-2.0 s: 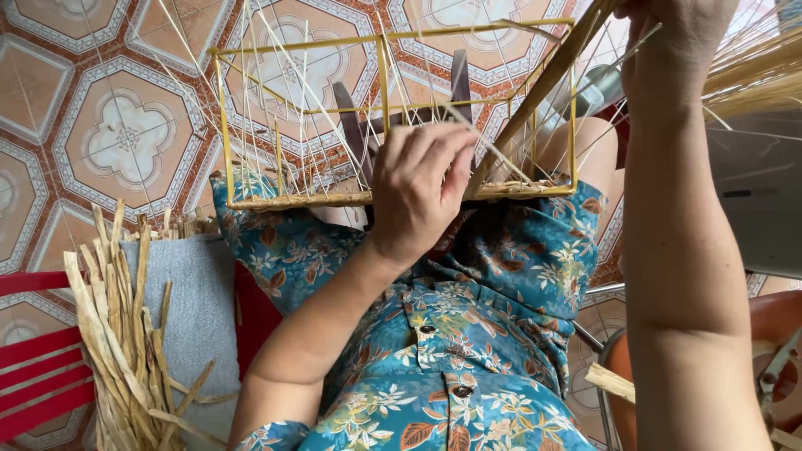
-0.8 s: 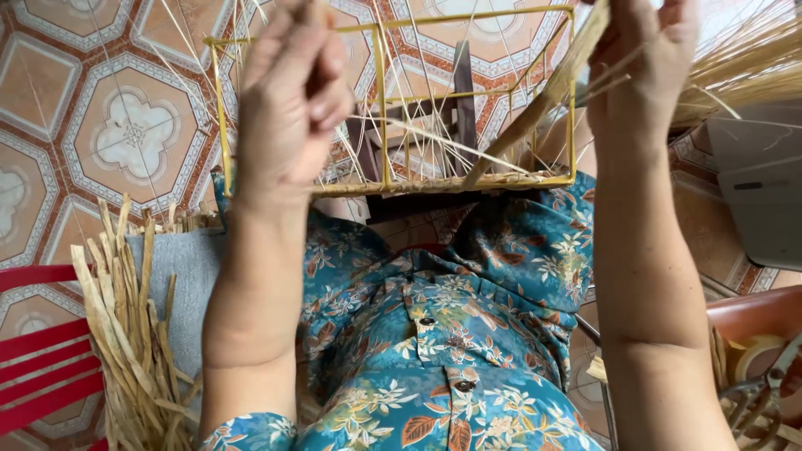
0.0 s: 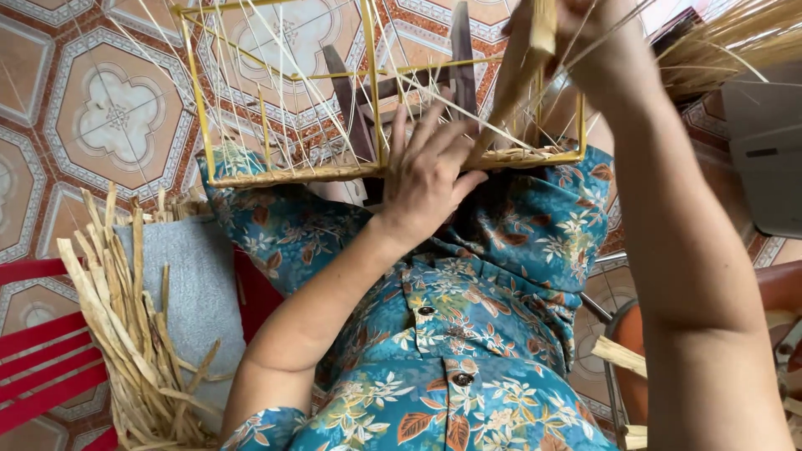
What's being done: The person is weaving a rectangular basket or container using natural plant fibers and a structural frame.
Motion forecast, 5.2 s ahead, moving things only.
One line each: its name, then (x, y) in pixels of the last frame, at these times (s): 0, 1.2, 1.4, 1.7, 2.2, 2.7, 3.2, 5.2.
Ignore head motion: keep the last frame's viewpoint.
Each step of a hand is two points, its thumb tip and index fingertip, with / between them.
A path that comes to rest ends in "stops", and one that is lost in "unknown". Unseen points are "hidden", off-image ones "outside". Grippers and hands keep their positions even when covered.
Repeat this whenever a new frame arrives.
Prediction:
flat dried plant fiber strip: (526, 63) (468, 105) (482, 100) (492, 242) (506, 282) (488, 275) (495, 261) hidden
left hand: (481, 180)/(473, 133) (466, 151)/(451, 152) (468, 150)/(455, 148) (467, 151)/(455, 126) (473, 156)/(467, 142) (467, 152)/(459, 150) (480, 171)/(466, 158) (483, 175)/(470, 153)
right hand: (533, 5)/(523, 24) (577, 132)/(568, 137) (489, 192)/(485, 174) (527, 277)/(523, 274) (502, 218)/(497, 217) (492, 274)/(493, 276) (550, 149)/(551, 122) unknown

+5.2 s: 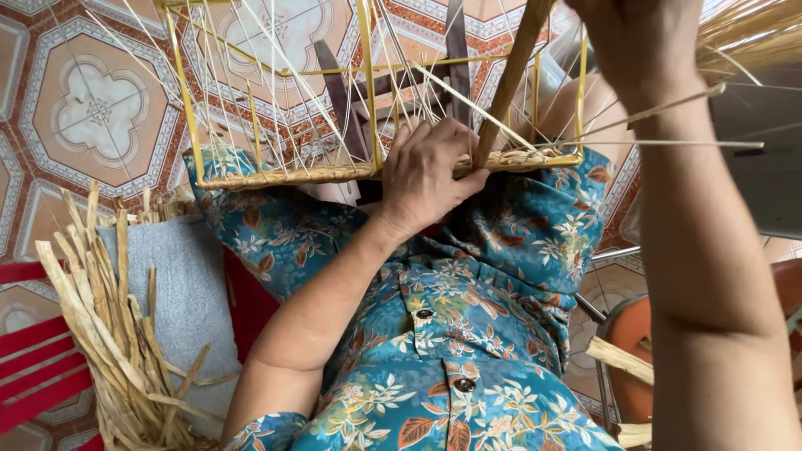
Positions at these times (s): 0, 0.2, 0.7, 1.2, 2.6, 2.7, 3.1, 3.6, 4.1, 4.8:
flat dried plant fiber strip: hidden (517, 81) (489, 107) (486, 130) (502, 282) (442, 269) (501, 102) (541, 82) (564, 77) (531, 93)
left hand: (485, 176)/(472, 153) (486, 178)/(476, 155) (477, 179)/(464, 144) (488, 162)/(466, 159) (491, 193)/(488, 167) (489, 168)/(484, 160) (486, 139)/(476, 139) (492, 189)/(473, 154) (501, 172)/(497, 140) (498, 173)/(492, 151)

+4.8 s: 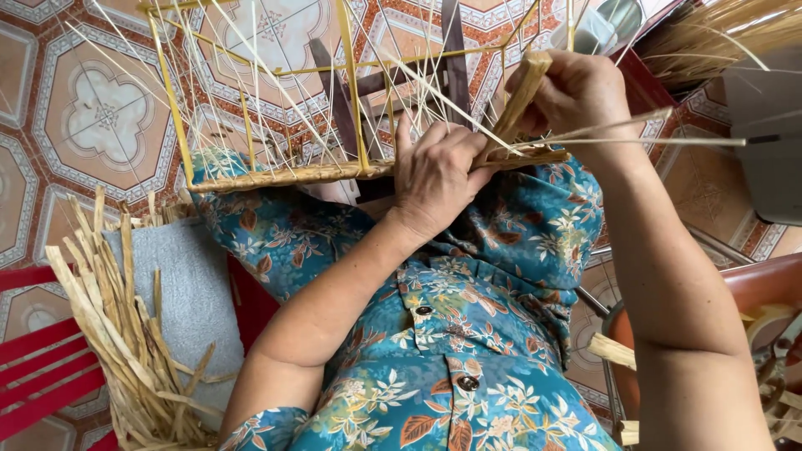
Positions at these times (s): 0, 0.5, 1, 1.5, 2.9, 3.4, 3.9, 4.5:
flat dried plant fiber strip: (524, 90) (498, 124) (536, 257) (513, 249) (498, 122) (538, 79) (524, 102) (509, 111)
left hand: (492, 171)/(486, 150) (484, 165)/(474, 154) (482, 149)/(470, 121) (489, 150)/(477, 131) (489, 129)/(475, 146) (485, 121)/(485, 126) (498, 170)/(491, 149) (484, 172)/(482, 133)
right hand: (526, 62)/(515, 83) (559, 142)/(550, 123) (582, 282)/(570, 296) (522, 180)/(492, 188) (533, 165)/(513, 149) (558, 25)/(549, 8) (525, 84)/(511, 91) (514, 86)/(512, 92)

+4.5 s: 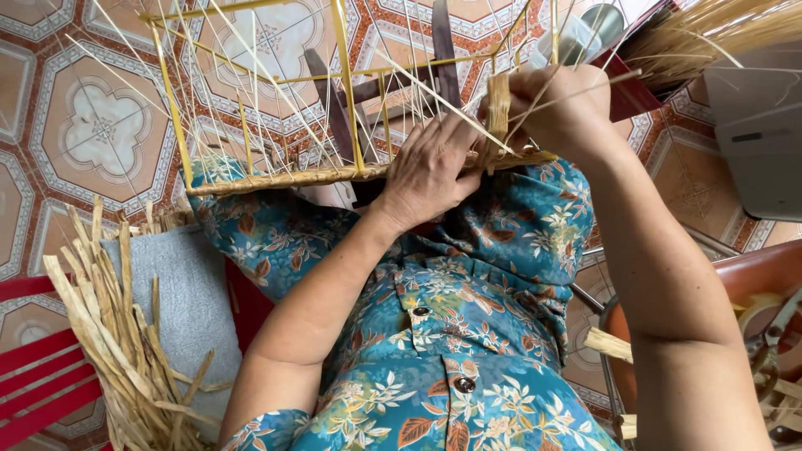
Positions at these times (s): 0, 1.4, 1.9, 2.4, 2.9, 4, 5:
flat dried plant fiber strip: (497, 113) (557, 224) (437, 215) (524, 145) (510, 52) (529, 102) (521, 103)
left hand: (474, 173)/(471, 134) (487, 150)/(468, 151) (490, 163)/(484, 151) (486, 130)/(472, 146) (491, 121)/(479, 138) (507, 161)/(498, 145) (492, 166)/(488, 137)
right hand: (501, 88)/(499, 94) (525, 198)/(515, 213) (517, 190)/(504, 184) (524, 163)/(513, 143) (502, 96)/(507, 68) (535, 73)/(527, 72) (537, 97)/(520, 77)

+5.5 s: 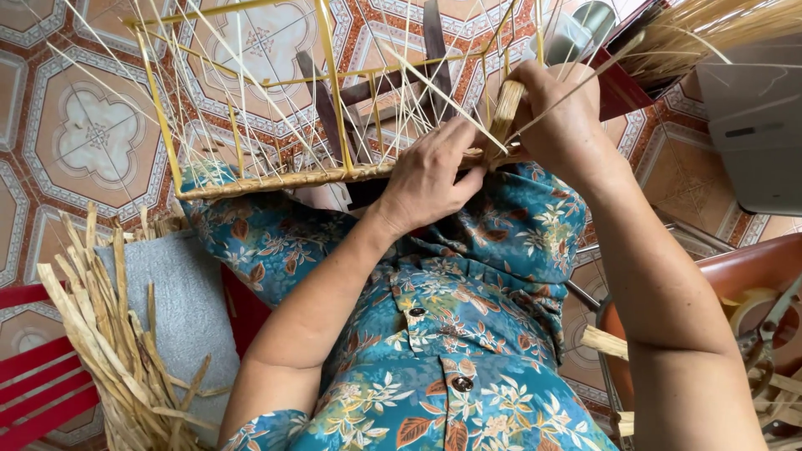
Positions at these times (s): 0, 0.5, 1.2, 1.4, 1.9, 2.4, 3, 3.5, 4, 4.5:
flat dried plant fiber strip: (505, 113) (498, 143) (508, 224) (527, 184) (531, 236) (521, 144) (512, 100) (519, 110) (501, 134) (505, 160)
left hand: (481, 169)/(473, 142) (488, 153)/(474, 151) (488, 150)/(479, 130) (489, 161)/(495, 146) (487, 176)/(491, 158) (501, 154)/(489, 147) (501, 165)/(493, 141) (500, 173)/(488, 147) (490, 173)/(482, 142) (503, 159)/(488, 157)
right hand: (513, 110)/(510, 84) (532, 151)/(528, 161) (517, 193)/(512, 184) (522, 188)/(518, 195) (517, 198)/(504, 216) (520, 170)/(526, 162) (512, 82)/(509, 67) (530, 87)/(520, 80) (513, 115)/(503, 108) (507, 187)/(506, 193)

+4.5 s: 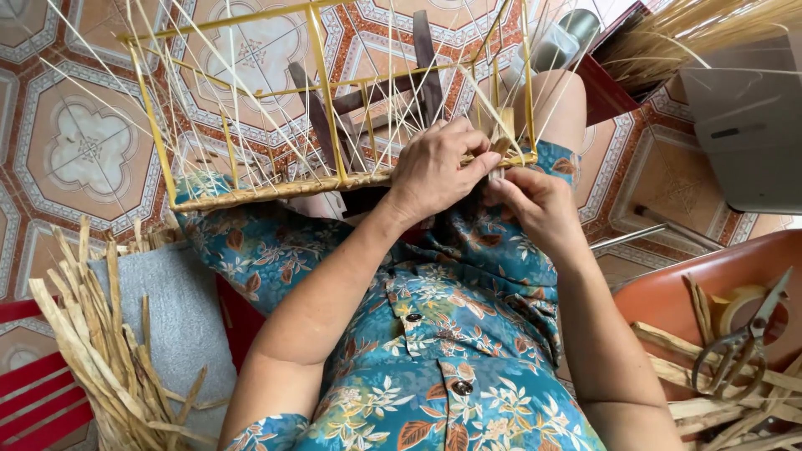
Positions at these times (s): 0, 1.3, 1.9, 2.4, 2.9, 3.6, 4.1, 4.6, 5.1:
flat dried plant fiber strip: (500, 160) (511, 114) (530, 119) (525, 129) (510, 148) (531, 193) (534, 210) (524, 203) (546, 100)
left hand: (498, 159)/(483, 158) (508, 142)/(500, 147) (501, 154)/(496, 143) (515, 169)/(502, 150) (501, 172)/(494, 148) (506, 149)/(491, 147) (511, 153)/(495, 154) (511, 151)/(506, 151) (523, 165)/(510, 154)
right hand: (503, 187)/(502, 193) (530, 122)/(516, 96) (530, 107)/(526, 95) (530, 122)/(528, 106) (528, 155)/(519, 142) (558, 205)/(549, 224) (550, 186)/(532, 190) (542, 225)/(539, 244) (563, 128)/(546, 119)

